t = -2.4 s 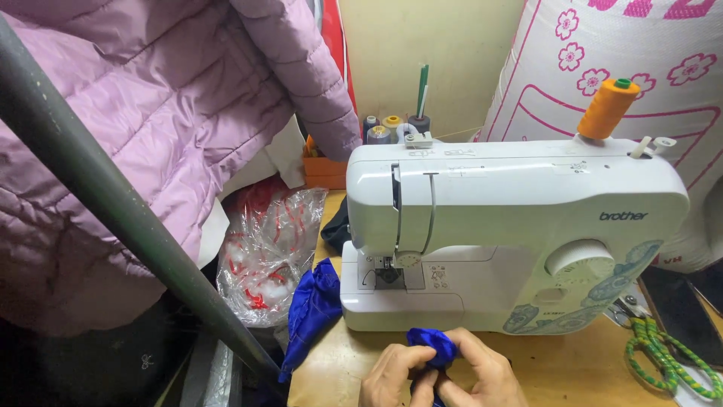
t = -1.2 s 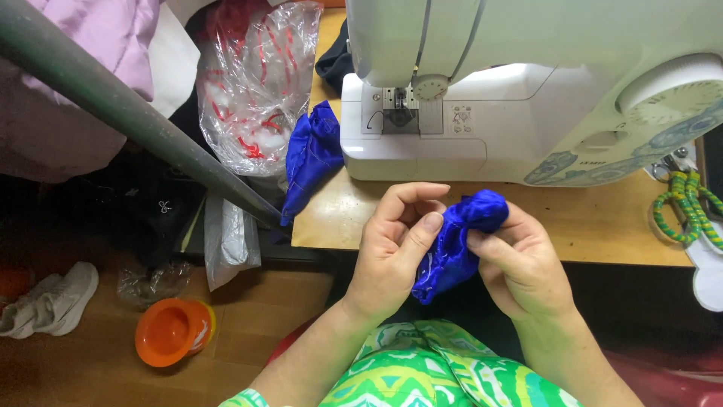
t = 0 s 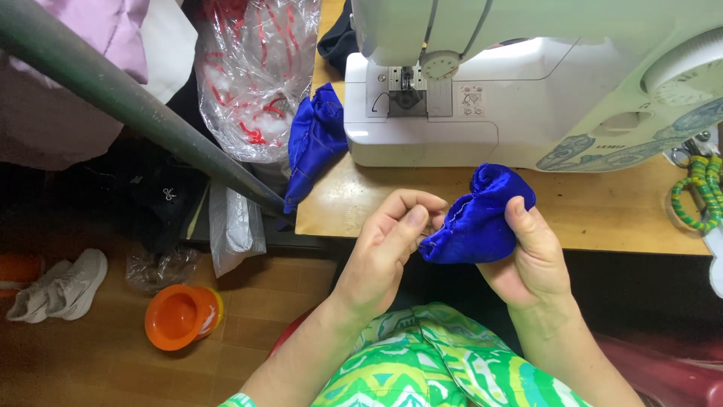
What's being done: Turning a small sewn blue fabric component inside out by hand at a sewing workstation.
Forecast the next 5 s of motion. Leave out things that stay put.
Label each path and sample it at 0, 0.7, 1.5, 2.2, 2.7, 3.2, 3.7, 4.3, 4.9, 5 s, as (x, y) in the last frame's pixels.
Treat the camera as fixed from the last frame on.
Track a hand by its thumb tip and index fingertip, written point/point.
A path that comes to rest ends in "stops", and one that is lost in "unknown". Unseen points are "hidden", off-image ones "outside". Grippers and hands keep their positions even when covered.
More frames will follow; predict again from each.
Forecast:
blue satin fabric piece: (480, 219) (460, 241) (447, 275) (441, 253) (454, 239) (458, 241) (480, 248) (477, 249) (475, 236) (471, 241)
left hand: (422, 209)/(439, 199) (428, 227)/(435, 216) (433, 227)/(434, 212) (434, 227)/(412, 206) (437, 233)/(433, 237) (446, 243)/(440, 243) (472, 267)/(463, 272) (458, 241)/(451, 220) (464, 236)/(443, 241) (452, 227)/(434, 233)
right hand: (515, 192)/(495, 192) (484, 238)/(493, 208) (527, 195)/(504, 240) (444, 254)/(447, 241) (471, 234)/(481, 221) (479, 240)/(486, 233) (465, 238)/(482, 220) (475, 242)/(481, 236) (486, 220)/(495, 213) (484, 223)/(482, 223)

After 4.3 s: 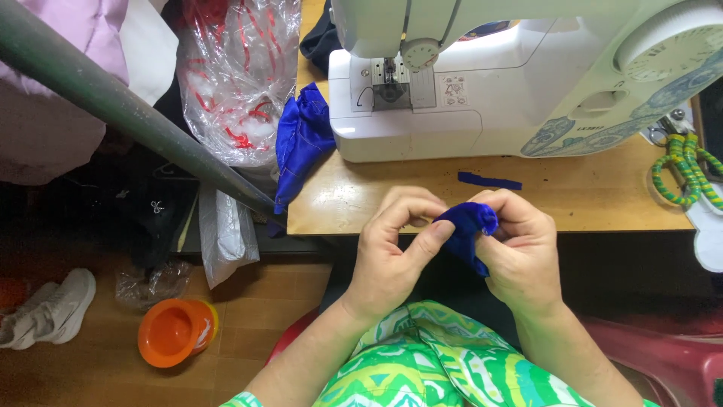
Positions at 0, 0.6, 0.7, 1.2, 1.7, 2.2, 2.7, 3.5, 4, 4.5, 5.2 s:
blue satin fabric piece: (468, 232) (466, 220) (461, 226) (470, 225) (457, 235) (452, 240) (456, 250) (460, 261) (460, 256) (470, 230) (470, 212)
left hand: (448, 224)/(441, 204) (454, 220)/(435, 227) (442, 213)/(426, 220) (453, 224)/(450, 215) (439, 223)/(436, 222) (433, 217)/(436, 217) (440, 216)/(444, 213) (448, 242)/(435, 223) (449, 230)/(437, 212) (493, 271)/(454, 223) (464, 221)/(451, 221)
right hand: (466, 227)/(471, 219) (475, 203)/(483, 196) (473, 207)/(472, 206) (465, 206)/(451, 197) (459, 221)/(456, 204) (471, 227)/(461, 243) (483, 260)/(481, 256) (473, 246)/(463, 234) (490, 223)/(461, 210) (516, 233)/(473, 205) (529, 241)/(489, 221)

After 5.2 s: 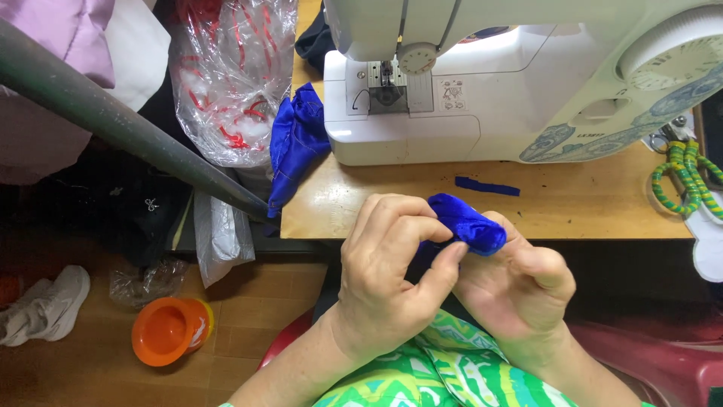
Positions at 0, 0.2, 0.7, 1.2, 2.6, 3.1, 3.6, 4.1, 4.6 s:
blue satin fabric piece: (463, 226) (467, 241) (470, 254) (489, 266) (443, 252) (436, 265) (428, 233) (441, 217) (439, 231)
left hand: (457, 238)/(443, 237) (451, 240)/(442, 245) (455, 267)/(449, 260) (477, 281)/(456, 233) (416, 206)/(413, 217) (410, 205)/(404, 199) (414, 221)/(407, 228) (425, 229)/(416, 238) (424, 218)/(423, 226)
right hand: (524, 256)/(484, 235) (503, 258)/(469, 237) (473, 262)/(487, 253) (500, 253)/(535, 263) (491, 249)/(493, 246) (458, 243)/(456, 239) (452, 246)/(460, 241) (458, 232)/(441, 227) (453, 234)/(448, 220)

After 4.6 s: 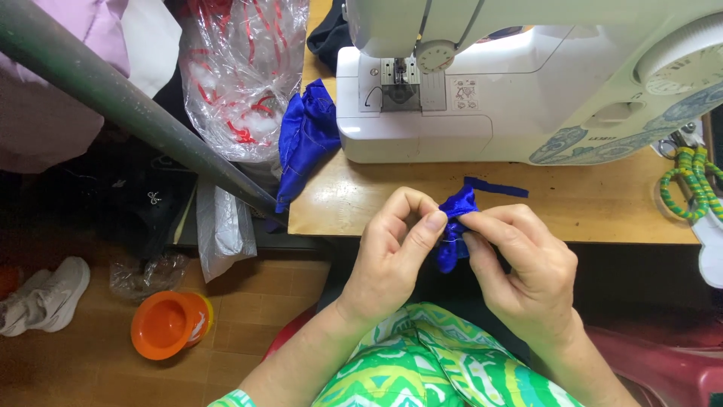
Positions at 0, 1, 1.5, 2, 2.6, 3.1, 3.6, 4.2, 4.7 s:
blue satin fabric piece: (454, 228) (464, 229) (462, 258) (465, 243) (447, 244) (456, 224) (457, 232) (458, 226) (464, 225)
left hand: (440, 216)/(438, 223) (448, 240)/(441, 234) (447, 228)/(449, 227) (458, 242)/(455, 238) (405, 197)/(404, 199) (438, 235)/(410, 241) (446, 236)/(441, 242) stops
right hand: (468, 232)/(464, 218) (493, 235)/(499, 232) (489, 269)/(502, 260) (472, 246)/(479, 227) (501, 254)/(474, 212) (482, 241)/(500, 226) (499, 235)/(471, 214) (488, 229)/(485, 217) (468, 253)/(491, 220)

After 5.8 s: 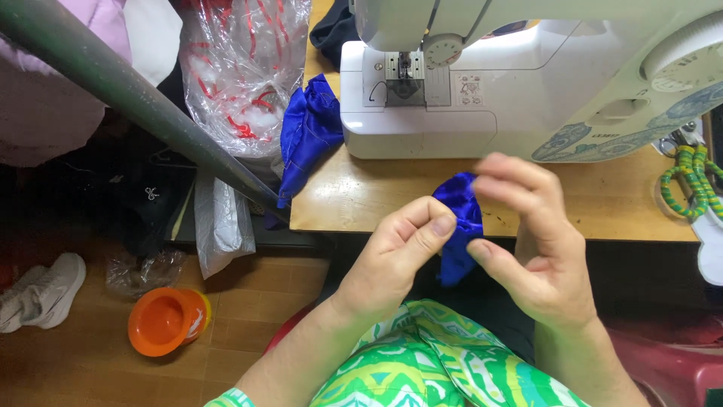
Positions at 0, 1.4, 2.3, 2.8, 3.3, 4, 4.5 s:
blue satin fabric piece: (459, 226) (466, 261) (459, 276) (469, 240) (479, 240) (491, 244) (494, 245)
left hand: (450, 218)/(446, 243) (458, 249)/(454, 245) (455, 230)/(452, 234) (465, 236)/(456, 240) (475, 249)/(470, 248) (499, 277)/(507, 268) (497, 278)/(508, 266)
right hand: (473, 243)/(478, 186) (484, 244)/(477, 246) (488, 237)/(486, 252) (489, 226)/(489, 235) (495, 252)/(503, 243) (521, 258)/(519, 242) (524, 274)/(530, 258)

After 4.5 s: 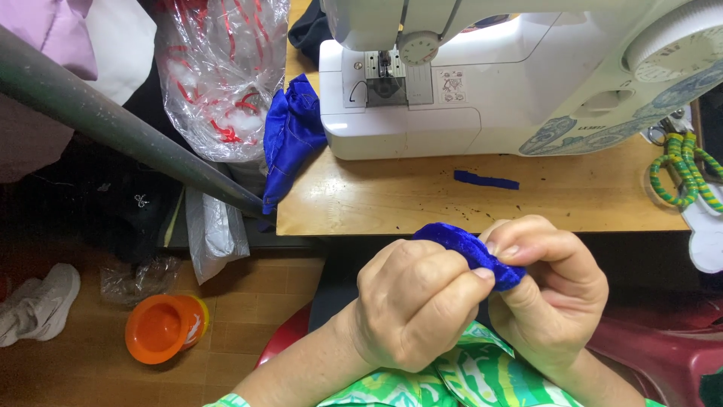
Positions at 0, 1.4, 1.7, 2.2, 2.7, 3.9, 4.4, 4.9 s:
blue satin fabric piece: (472, 252) (481, 255) (484, 236) (460, 219) (444, 230) (446, 216) (451, 242) (476, 263)
left hand: (473, 289)/(485, 275) (477, 285)/(491, 278) (481, 260)/(463, 232) (460, 245)/(459, 232) (431, 216)/(429, 218) (440, 249)/(443, 232) (441, 246)/(431, 243) (448, 248)/(454, 251)
right hand: (504, 280)/(511, 263) (492, 271)/(497, 254) (498, 238)/(494, 229) (467, 230)/(471, 221) (463, 238)/(443, 235) (471, 243)/(455, 243) (473, 249)/(465, 243) (508, 241)/(491, 260)

